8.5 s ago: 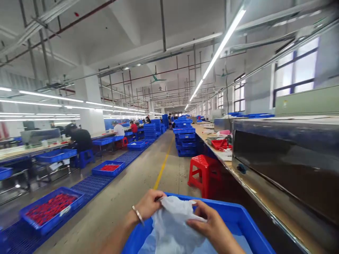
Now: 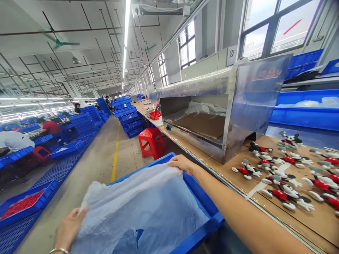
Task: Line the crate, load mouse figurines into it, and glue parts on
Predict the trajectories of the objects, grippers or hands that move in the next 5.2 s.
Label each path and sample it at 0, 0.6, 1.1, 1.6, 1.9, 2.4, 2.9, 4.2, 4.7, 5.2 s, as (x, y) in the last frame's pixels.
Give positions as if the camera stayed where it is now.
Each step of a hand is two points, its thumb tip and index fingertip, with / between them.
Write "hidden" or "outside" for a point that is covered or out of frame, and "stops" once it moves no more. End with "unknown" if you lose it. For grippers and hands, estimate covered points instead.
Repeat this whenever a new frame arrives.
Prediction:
thin white liner sheet: (139, 208) (147, 197) (148, 201) (146, 205) (148, 202) (145, 201) (141, 195) (146, 194) (145, 187) (146, 192)
right hand: (166, 164)/(169, 167) (157, 171)/(157, 168) (156, 201)/(156, 187) (157, 201)/(156, 188) (157, 201)/(156, 189) (157, 199)/(156, 188) (157, 197)/(156, 189) (162, 182)/(161, 175) (157, 181)/(157, 175) (164, 175)/(165, 168)

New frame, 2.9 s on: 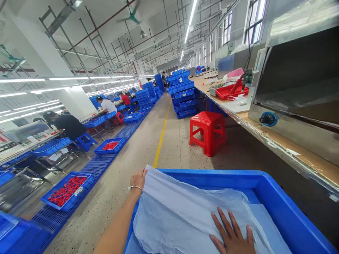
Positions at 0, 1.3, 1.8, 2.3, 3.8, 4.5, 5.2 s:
thin white liner sheet: (188, 215) (196, 214) (196, 205) (195, 212) (193, 228) (193, 228) (196, 226)
left hand: (145, 169)/(142, 172) (178, 211)/(179, 200) unknown
right hand: (213, 232)/(212, 214) (226, 210)/(225, 196) (217, 204)/(216, 191) (232, 200)/(235, 188) outside outside outside

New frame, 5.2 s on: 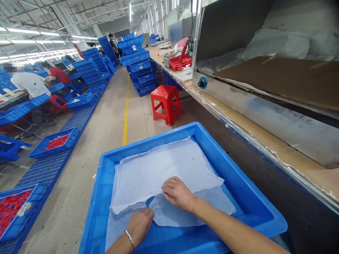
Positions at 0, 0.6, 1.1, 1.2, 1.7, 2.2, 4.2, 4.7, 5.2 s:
thin white liner sheet: (162, 173) (159, 173) (166, 197) (169, 198) (170, 199) (167, 199) (166, 196) (168, 190) (174, 178)
right hand: (164, 192)/(164, 194) (166, 192)/(164, 195) (181, 241)/(181, 238) (178, 244)/(180, 239) (185, 182)/(180, 172) (184, 177)/(181, 165) (227, 228)/(223, 218) (185, 178)/(182, 171) (192, 163)/(192, 152)

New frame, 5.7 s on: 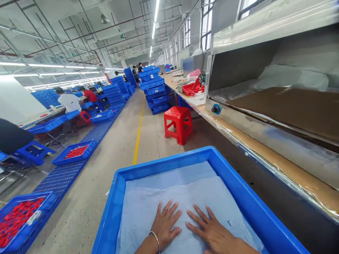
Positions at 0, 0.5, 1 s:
left hand: (179, 228)/(182, 211) (176, 208)/(178, 196) (195, 201)/(197, 192)
right hand: outside/(183, 224) outside/(185, 223) (207, 253)/(186, 224)

